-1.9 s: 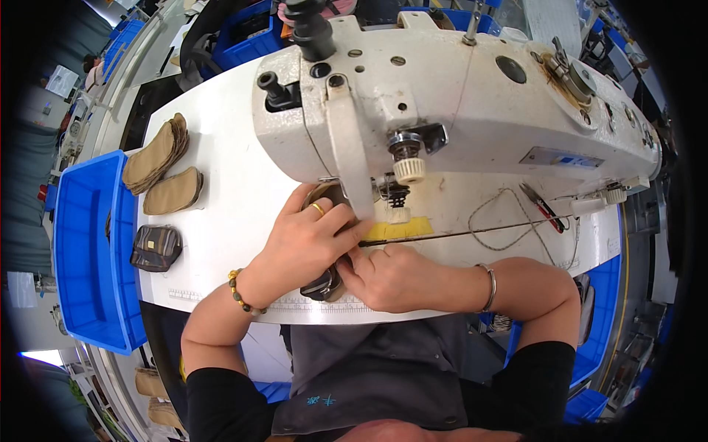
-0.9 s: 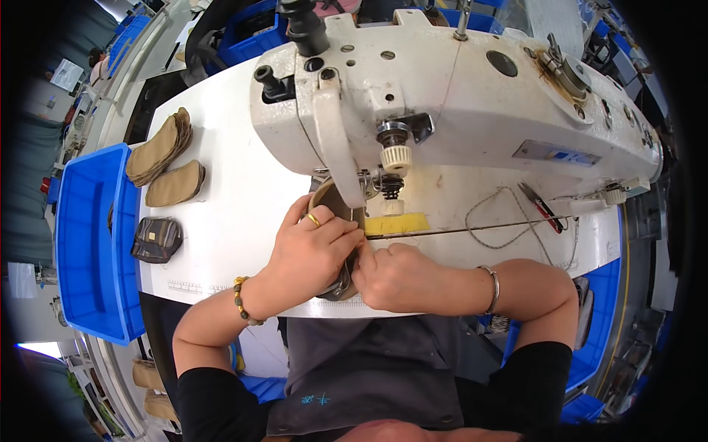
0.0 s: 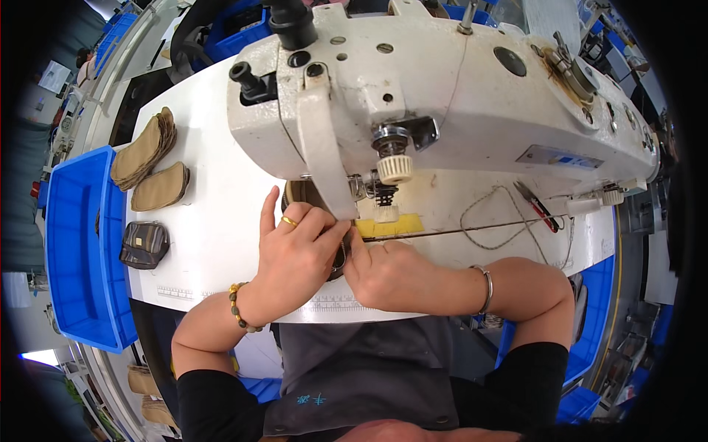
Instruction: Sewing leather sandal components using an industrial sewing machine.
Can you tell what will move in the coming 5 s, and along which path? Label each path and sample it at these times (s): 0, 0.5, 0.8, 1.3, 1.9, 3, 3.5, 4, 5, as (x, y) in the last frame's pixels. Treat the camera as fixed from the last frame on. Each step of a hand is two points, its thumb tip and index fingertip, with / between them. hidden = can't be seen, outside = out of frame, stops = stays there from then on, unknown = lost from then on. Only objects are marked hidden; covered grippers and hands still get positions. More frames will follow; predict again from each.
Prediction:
dark plaid pouch with tan lining: (315, 215) (319, 211) (319, 200) (315, 195) (317, 196) (320, 203) (327, 211) (329, 206) (283, 161)
left hand: (331, 238)/(344, 226) (338, 236)/(350, 226) (335, 210)/(344, 200) (325, 243)/(332, 221) (337, 243)/(346, 232) (326, 214)/(338, 201) (328, 210)/(340, 201) (328, 203)/(334, 196) (315, 213)/(333, 188)
right hand: (363, 265)/(366, 251) (364, 269)/(364, 254) (364, 250)/(364, 237) (361, 250)/(365, 242) (364, 267)/(358, 246) (364, 240)/(347, 213) (363, 244)/(349, 219) (365, 232)/(352, 210) (362, 210)/(372, 204)

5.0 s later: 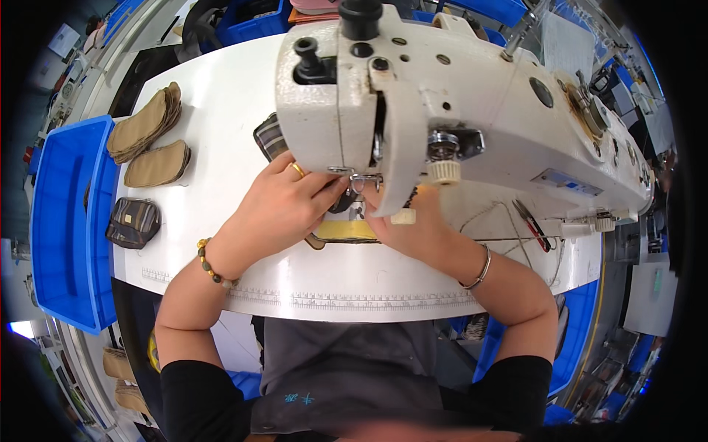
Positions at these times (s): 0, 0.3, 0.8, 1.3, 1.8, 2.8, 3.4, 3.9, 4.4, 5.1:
dark plaid pouch with tan lining: (290, 152) (285, 147) (280, 150) (280, 143) (272, 151) (269, 169) (268, 175) (268, 166) (271, 185) (567, 320)
left hand: (317, 209)/(338, 185) (320, 211)/(334, 184) (319, 211)/(335, 203) (320, 211)/(337, 196) (325, 208)/(341, 195) (320, 209)/(333, 192) (323, 214)/(337, 194) (322, 196)/(332, 182) (296, 221)/(311, 201) (184, 174)/(179, 162)
right hand: (363, 210)/(373, 206) (370, 205)/(363, 196) (363, 207)/(356, 202) (372, 211)/(361, 193) (365, 208)/(361, 202) (369, 220)/(356, 203) (368, 221)/(359, 205) (370, 227)/(359, 204) (369, 226)/(362, 208) (584, 349)/(584, 333)

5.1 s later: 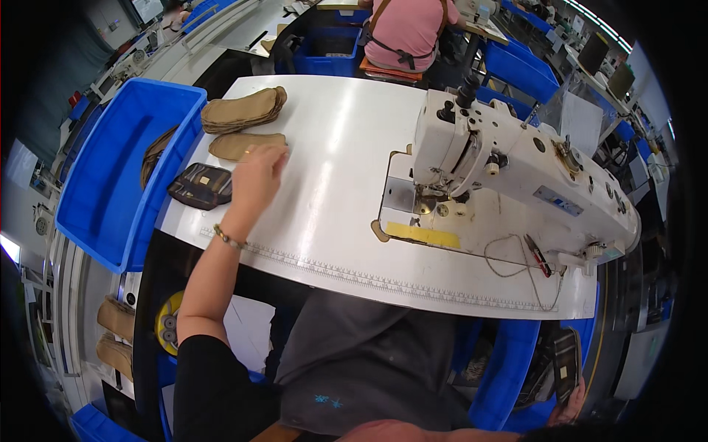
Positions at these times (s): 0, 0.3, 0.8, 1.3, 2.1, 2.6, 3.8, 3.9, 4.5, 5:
dark plaid pouch with tan lining: (565, 362) (551, 373) hidden hidden hidden hidden hidden hidden hidden hidden
tan oval fabric panel: (243, 146) (257, 148) (347, 203) (382, 224) stops
dark plaid pouch with tan label: hidden hidden hidden hidden hidden (158, 187) (191, 154) (194, 166) (212, 196) (185, 176)
dark plaid pouch with tan label: hidden hidden hidden hidden hidden (163, 161) (192, 120) (193, 132) (219, 168) (184, 182)
left hand: (284, 160)/(283, 150) (275, 156)/(269, 155) (375, 228)/(373, 221) (148, 151)/(135, 156) (183, 178)/(177, 183) (157, 200)/(154, 198) (176, 171)/(175, 156) (185, 185)/(188, 172) (198, 214)/(179, 202) (181, 190)/(184, 185)
right hand: (580, 387)/(580, 374) (562, 395)/(565, 393) (375, 276)/(381, 237) (402, 289)/(411, 250) (426, 299)/(433, 263) (418, 290)/(423, 255) unknown

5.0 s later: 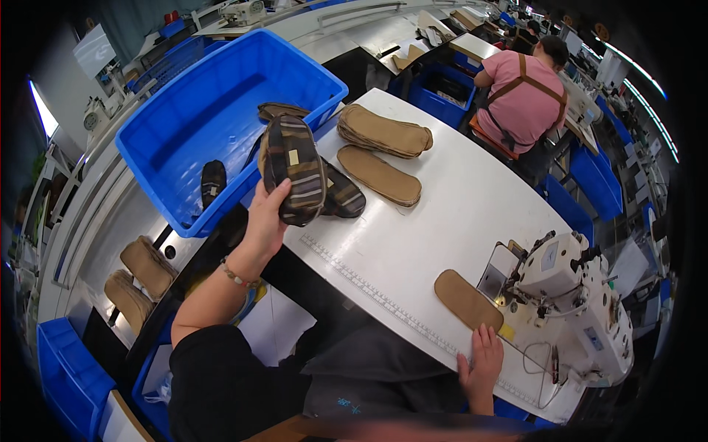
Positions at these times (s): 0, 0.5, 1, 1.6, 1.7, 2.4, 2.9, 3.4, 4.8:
dark plaid pouch with tan label: (297, 168) (330, 203) (330, 203) (385, 241) (411, 265) (434, 375) (421, 388) (430, 381) (416, 379)
dark plaid pouch with tan label: (269, 158) (295, 184) stops
left hand: (289, 183)/(290, 175) (315, 221)/(320, 239) (290, 178)/(286, 182) (361, 255)/(378, 251) (385, 277)/(404, 275) (430, 371)/(428, 358) (437, 351)/(421, 358) (439, 370)/(434, 371) (428, 361)/(424, 365)
right hand: (459, 357)/(477, 333) (462, 355)/(477, 331) (459, 355)/(477, 330) (454, 351)/(472, 327) (452, 353)/(471, 329) (444, 385)/(445, 374) (412, 408)/(425, 375) (420, 402)/(436, 369) (446, 373)/(454, 367)

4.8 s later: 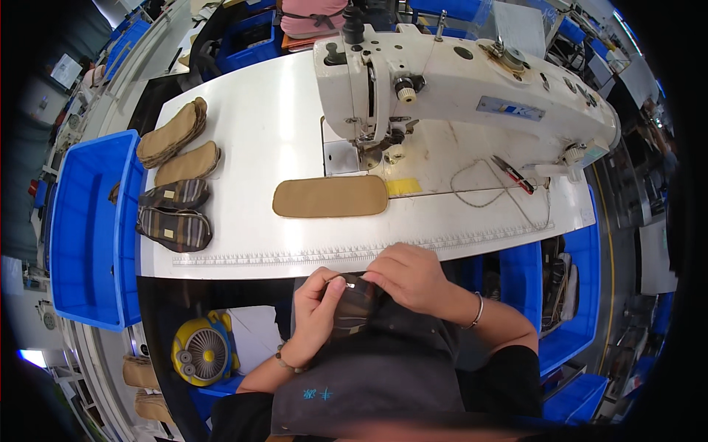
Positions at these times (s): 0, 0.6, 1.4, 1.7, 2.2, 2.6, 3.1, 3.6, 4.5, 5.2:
tan oval fabric panel: (331, 197) (265, 188) (254, 177) (252, 175) (253, 178) (263, 169) (263, 170) (264, 170) hidden hidden
dark plaid pouch with tan label: (352, 304) (314, 222) (309, 201) (307, 200) (308, 202) (306, 201) (308, 202) (308, 201) (312, 186) (313, 183)
left hand: (340, 281)/(345, 286) (343, 178)/(340, 177) (358, 167)/(341, 171) (350, 168)/(351, 163) (350, 168)/(349, 166) (341, 169)/(339, 164) (346, 166)/(345, 161) (348, 164)/(344, 159) (342, 146)/(349, 132) (350, 144)/(351, 130)
right hand: (368, 279)/(373, 268) (349, 234)/(338, 196) (363, 221)/(356, 205) (366, 211)/(361, 203) (368, 201)/(362, 189) (369, 206)/(359, 194) (371, 208)/(359, 193) (373, 208)/(361, 190) (382, 194)/(364, 172) (384, 186)/(369, 167)

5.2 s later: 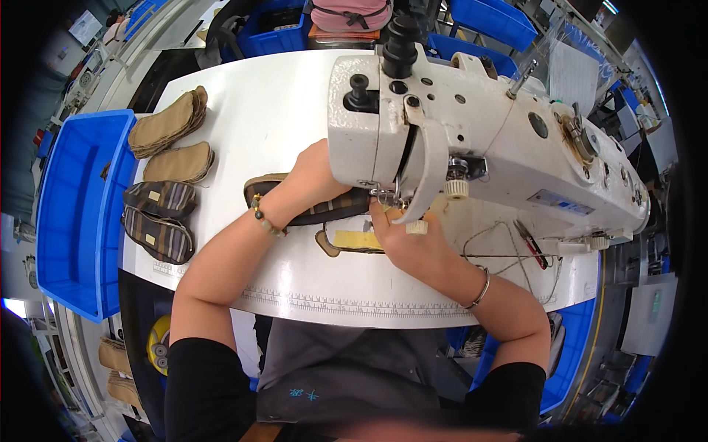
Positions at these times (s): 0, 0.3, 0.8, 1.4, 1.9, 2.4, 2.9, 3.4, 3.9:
dark plaid pouch with tan label: (314, 204) (318, 204) (303, 198) (302, 199) (302, 198) (300, 207) (298, 206) (297, 207) (302, 216)
left hand: (363, 171)/(367, 155) (354, 165)/(359, 157) (352, 205)/(361, 190) (354, 205)/(358, 189) (355, 208)/(359, 189) (352, 206)/(350, 195) (346, 205)/(348, 199) (353, 207)/(362, 190) (354, 199)/(360, 179)
right hand: (391, 227)/(379, 203) (390, 222)/(378, 205) (383, 211)/(375, 203) (380, 227)/(371, 217) (394, 233)/(375, 214) (382, 243)/(372, 223) (379, 243)/(376, 230) (385, 228)/(374, 209) (398, 228)/(376, 210)

